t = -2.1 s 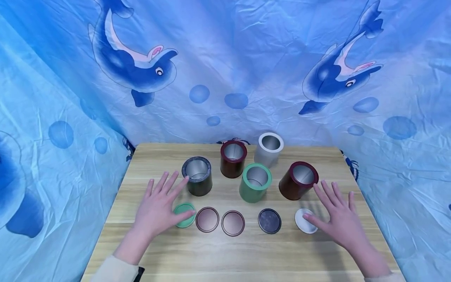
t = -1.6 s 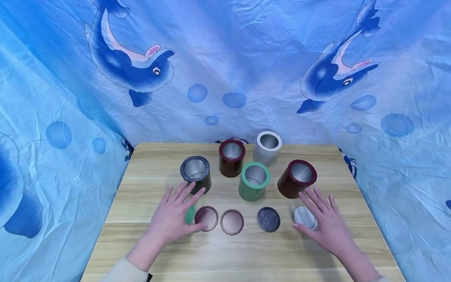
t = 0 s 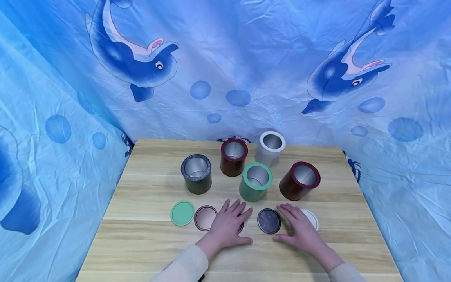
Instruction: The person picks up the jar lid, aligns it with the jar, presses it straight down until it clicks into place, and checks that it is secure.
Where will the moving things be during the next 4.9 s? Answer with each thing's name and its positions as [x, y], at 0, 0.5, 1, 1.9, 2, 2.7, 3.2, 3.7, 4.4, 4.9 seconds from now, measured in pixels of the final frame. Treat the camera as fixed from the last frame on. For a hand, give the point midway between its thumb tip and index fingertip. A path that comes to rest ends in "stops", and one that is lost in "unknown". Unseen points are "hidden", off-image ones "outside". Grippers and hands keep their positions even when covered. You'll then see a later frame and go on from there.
dark gray jar lid: [269, 221] [269, 221] [269, 221] [268, 224] [268, 224] [267, 223] [264, 216] [261, 206] [242, 187] [225, 181]
left hand: [249, 227] [255, 227] [258, 226] [258, 228] [258, 228] [257, 225] [252, 218] [248, 208] [230, 190] [212, 184]
right hand: [274, 224] [272, 224] [272, 224] [270, 228] [270, 228] [269, 226] [266, 219] [263, 207] [246, 189] [228, 183]

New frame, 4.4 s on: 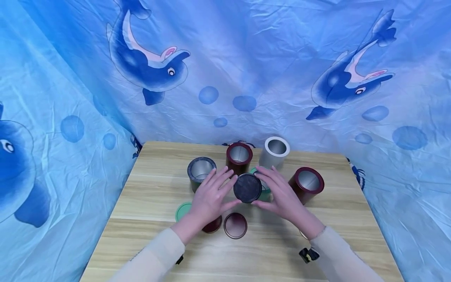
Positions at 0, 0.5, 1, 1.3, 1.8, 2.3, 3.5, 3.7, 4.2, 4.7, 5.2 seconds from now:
dark gray jar lid: [247, 188] [231, 181] [217, 177] [211, 175] [204, 171] [201, 170] stops
left hand: [235, 191] [218, 185] [204, 181] [198, 178] [191, 174] stops
right hand: [251, 191] [233, 184] [219, 179] [212, 175] [205, 171] [202, 169] stops

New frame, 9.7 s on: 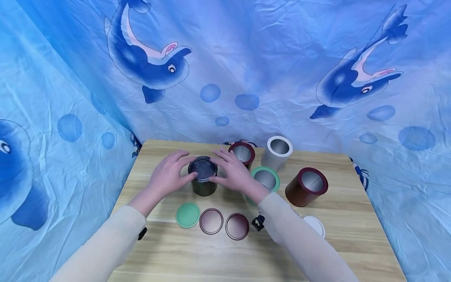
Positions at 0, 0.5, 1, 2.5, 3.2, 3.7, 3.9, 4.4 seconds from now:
left hand: [191, 167] [185, 176] [179, 188] [194, 219] [199, 222] stops
right hand: [205, 170] [212, 177] [214, 188] [217, 216] [216, 224] stops

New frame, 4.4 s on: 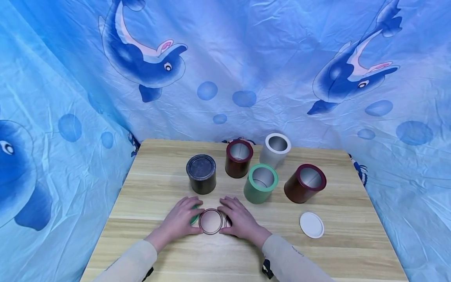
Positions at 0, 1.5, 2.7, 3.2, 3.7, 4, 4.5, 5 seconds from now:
maroon jar lid: [211, 222] [211, 219] [215, 200] [223, 183] [232, 167] [236, 163] [238, 155] [241, 151]
left hand: [199, 224] [198, 223] [200, 203] [208, 186] [218, 168] [221, 163] [225, 156] [228, 151]
right hand: [214, 222] [212, 221] [220, 201] [227, 185] [237, 168] [239, 163] [241, 155] [243, 152]

